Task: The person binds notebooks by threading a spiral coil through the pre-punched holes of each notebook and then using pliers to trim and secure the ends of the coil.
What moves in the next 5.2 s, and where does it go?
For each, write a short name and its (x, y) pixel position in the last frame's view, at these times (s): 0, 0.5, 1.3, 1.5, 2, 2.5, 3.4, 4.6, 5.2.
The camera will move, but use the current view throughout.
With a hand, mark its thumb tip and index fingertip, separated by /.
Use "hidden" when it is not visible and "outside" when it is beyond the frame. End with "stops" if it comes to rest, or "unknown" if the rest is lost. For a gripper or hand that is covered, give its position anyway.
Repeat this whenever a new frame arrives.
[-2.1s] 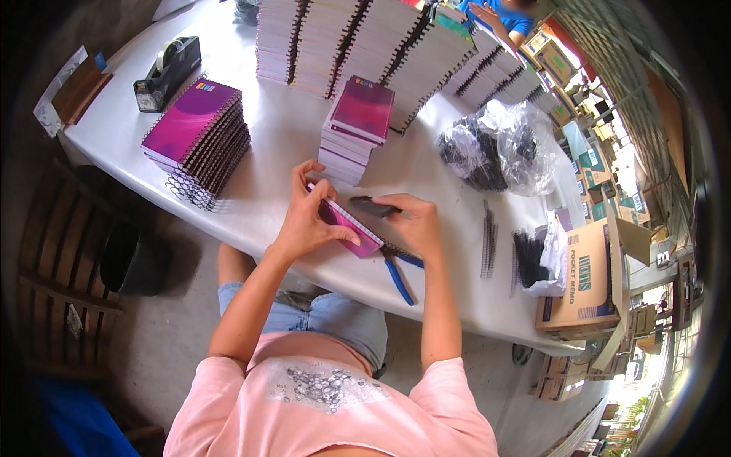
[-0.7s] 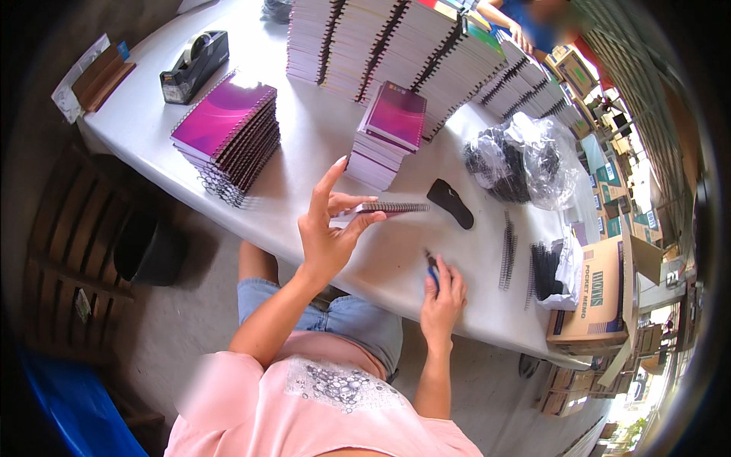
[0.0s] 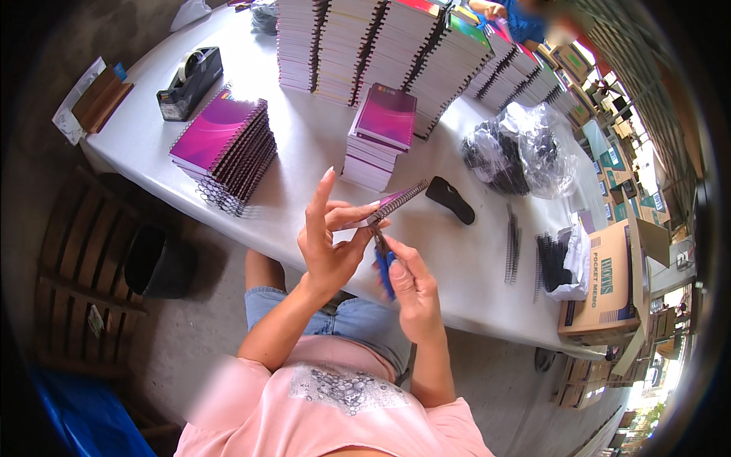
blue-handled pliers: (384, 258) (441, 266) (448, 275) stops
black rubber pad: (451, 199) (451, 199) (451, 199) (451, 199) (451, 199) (451, 199) (451, 199) (459, 198) (437, 259)
purple notebook: (391, 205) (375, 208) (224, 127) (221, 129) (212, 128) stops
purple notebook: (386, 114) (386, 114) (386, 114) (378, 112) (404, 102) (389, 233) (377, 228) (384, 233) (383, 236)
black spiral coil: (399, 201) (375, 188) (206, 106) (203, 108) (172, 110) hidden hidden hidden hidden
black spiral coil: hidden hidden hidden hidden hidden hidden (430, 242) (430, 264) (410, 249)
left hand: (374, 220)/(328, 171) (340, 196)/(289, 162) (185, 131)/(188, 122) (190, 132)/(188, 127) (311, 157)/(287, 127) (403, 249)/(387, 212) (405, 247)/(393, 228) (405, 256)/(380, 224) (404, 255)/(380, 223)
right hand: (388, 267)/(383, 239) (430, 269)/(444, 248) (260, 102)/(269, 77) (369, 98)/(400, 74) (411, 121)/(451, 86) (428, 237)/(436, 209) (428, 242)/(423, 230) (454, 215)/(456, 193) (430, 249)/(425, 235)

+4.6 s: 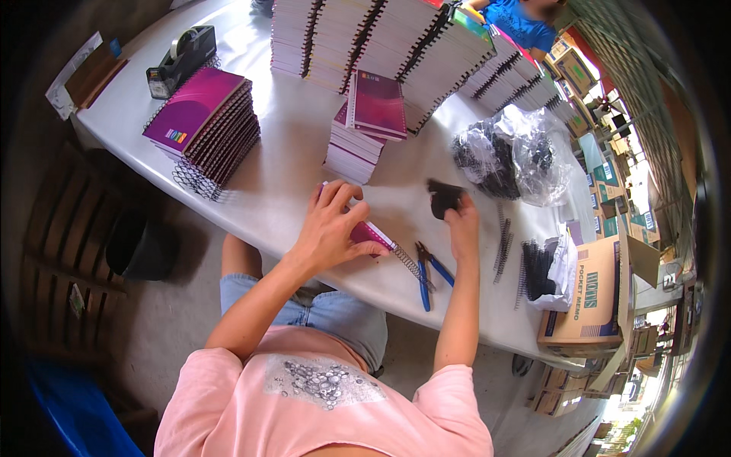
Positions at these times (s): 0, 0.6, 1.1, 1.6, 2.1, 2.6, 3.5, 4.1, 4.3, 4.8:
blue-handled pliers: (428, 267) (428, 267) (428, 267) (428, 267) (428, 267) (428, 267) (353, 261) (432, 277) stops
black rubber pad: (445, 198) (417, 260) (393, 227) (386, 199) (388, 198) (444, 204) stops
purple notebook: (363, 228) (362, 231) (368, 231) (365, 227) (362, 230) (357, 222) (354, 191) (341, 194) (314, 154) (193, 111)
black spiral coil: (409, 264) (389, 246) (394, 246) (376, 223) (374, 229) (371, 212) (371, 192) (347, 165) (303, 115) hidden
left hand: (383, 254)/(360, 218) (383, 252)/(360, 218) (379, 244)/(355, 211) (373, 239)/(338, 184) (372, 242)/(338, 180) (345, 204)/(326, 173) (337, 214)/(304, 178) (269, 180)/(242, 143) (186, 183)/(144, 142) (154, 116)/(176, 102)
right hand: (438, 215)/(442, 192) (410, 248)/(406, 233) (400, 233)/(391, 217) (393, 224)/(381, 206) (377, 208)/(365, 187) (437, 258)/(460, 233) (368, 264)/(357, 236) (389, 232)/(410, 199) (358, 132)/(375, 100) (197, 56)/(185, 32)

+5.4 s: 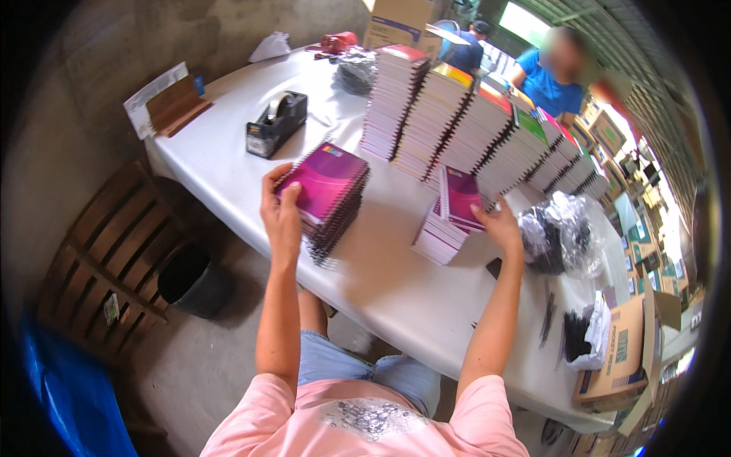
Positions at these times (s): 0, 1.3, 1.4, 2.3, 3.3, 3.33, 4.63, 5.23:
black rubber pad: (495, 268) (495, 268) (495, 268) (495, 268) (495, 268) (495, 268) (500, 308) (467, 287)
purple notebook: (463, 197) (463, 244) (444, 283) (421, 291) (426, 287) (426, 287) (435, 299) (440, 297)
black spiral coil: hidden hidden hidden (563, 295) (469, 314) (468, 314) (469, 324) (464, 313)
left hand: (293, 184)/(290, 167) (475, 277)/(483, 239) (461, 298)/(465, 264) (447, 308)/(435, 291) (450, 310)/(439, 293) (451, 310)/(440, 292) (450, 315)/(431, 292) (448, 312)/(433, 283)
right hand: (480, 205)/(500, 188) (484, 260)/(486, 240) (461, 297)/(463, 278) (560, 295)/(565, 290) (467, 309)/(459, 300) (466, 309)/(458, 299) (478, 313)/(472, 303) (473, 294)/(467, 282)

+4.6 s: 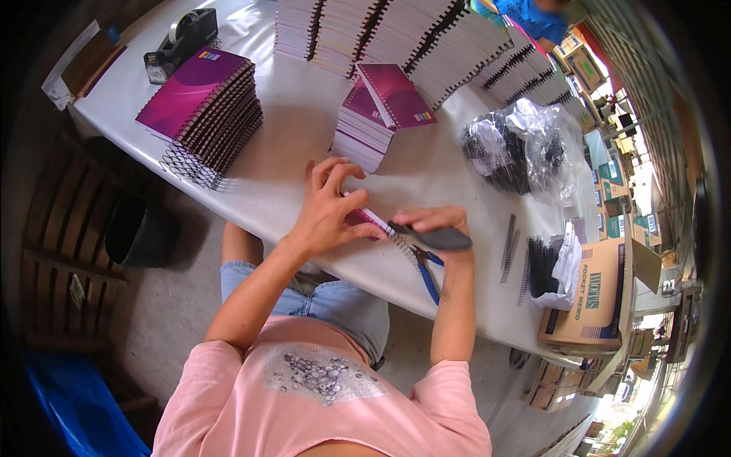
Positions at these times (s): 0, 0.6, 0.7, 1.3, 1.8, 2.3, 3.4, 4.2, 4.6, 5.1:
blue-handled pliers: (425, 265) (425, 265) (425, 265) (425, 265) (425, 265) (385, 243) (442, 266) stops
black rubber pad: (434, 236) (391, 204) (431, 220) (391, 189) (437, 181) stops
purple notebook: (361, 217) (367, 215) (372, 212) (378, 216) (372, 213) (356, 191) (330, 154) (196, 93) (192, 88) (192, 88)
black spiral coil: (405, 249) (398, 235) (404, 231) (388, 213) (387, 207) (372, 187) (323, 115) hidden hidden hidden
left hand: (380, 238)/(355, 210) (377, 233)/(357, 197) (381, 230)/(358, 191) (388, 231)/(357, 165) (366, 197)/(348, 166) (355, 202)/(322, 151) (207, 177)/(170, 133) (142, 99)/(168, 87) (94, 139)/(109, 110) (335, 130)/(309, 91)
right hand: (415, 236)/(405, 224) (411, 211)/(402, 196) (411, 222)/(405, 203) (403, 200)/(392, 182) (444, 233)/(459, 210) (378, 255)/(390, 227) (362, 141)/(393, 102) (222, 56)/(237, 49) (289, 40)/(317, 13) (425, 112)/(439, 96)

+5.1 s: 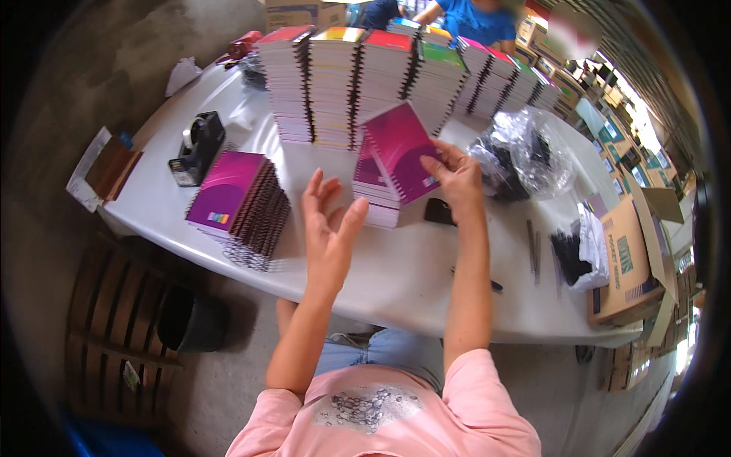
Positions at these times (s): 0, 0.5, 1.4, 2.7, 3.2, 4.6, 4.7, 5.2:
blue-handled pliers: (491, 284) (491, 284) (491, 284) (491, 284) (491, 284) (491, 284) (491, 284) (463, 288)
black rubber pad: (441, 213) (441, 213) (441, 213) (441, 218) (407, 260) (393, 241) (402, 246) (465, 225)
purple notebook: (402, 152) (378, 266) (371, 264) (381, 265) (383, 268) (393, 268) (393, 266) (380, 259)
black spiral coil: hidden (531, 234) (434, 264) (438, 283) (428, 278) (401, 261) (403, 260) (392, 246)
left hand: (348, 204)/(319, 177) (364, 263)/(374, 247) (401, 273)/(382, 261) (410, 280)/(380, 256) (407, 280)/(378, 257) (404, 276)/(364, 230) (403, 272)/(363, 229) (372, 250)/(330, 215)
right hand: (417, 162)/(424, 142) (533, 237)/(540, 225) (430, 267)/(423, 254) (455, 222)/(453, 216) (425, 262)/(416, 257) (403, 247)/(389, 237) (403, 251)/(388, 240) (466, 288)/(479, 261)

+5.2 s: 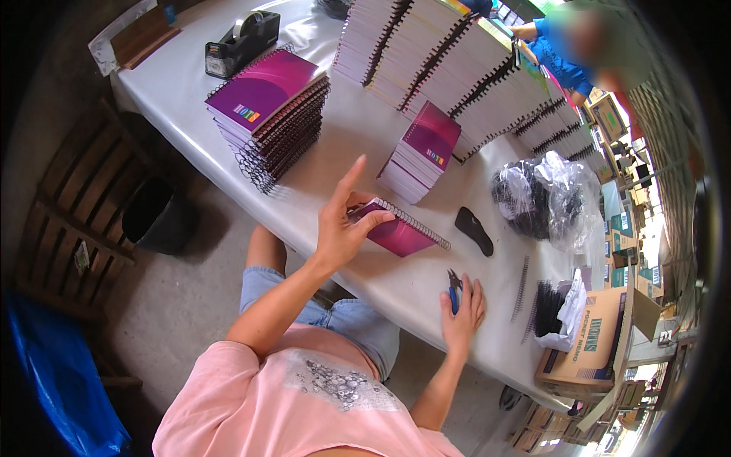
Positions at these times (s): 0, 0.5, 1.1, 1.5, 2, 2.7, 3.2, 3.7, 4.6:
blue-handled pliers: (456, 294) (419, 256) (428, 264) (469, 295) stops
purple notebook: (394, 230) (405, 205) (397, 203) (383, 195) (263, 87) (273, 87) stops
purple notebook: (433, 135) (433, 135) (433, 135) (433, 135) (433, 135) (432, 136) (464, 139) (373, 234) (377, 234)
black spiral coil: (412, 223) (414, 207) (405, 195) (392, 164) hidden hidden hidden hidden hidden
black spiral coil: hidden hidden hidden hidden hidden (526, 286) (526, 286) (522, 272) (435, 265)
left hand: (390, 218)/(363, 164) (387, 222)/(363, 177) (373, 204)/(338, 164) (312, 191)/(277, 132) (196, 95)/(214, 76) (233, 93)/(232, 84) (361, 155)/(329, 102) (388, 254)/(384, 230) (403, 257)/(390, 236)
right hand: (450, 293)/(474, 274) (399, 265)/(412, 237) (417, 274)/(429, 252) (426, 189)/(451, 159) (281, 28)/(279, 6) (432, 146)/(454, 138) (454, 166)/(515, 151) (519, 279)/(531, 273) (429, 256)/(427, 245)

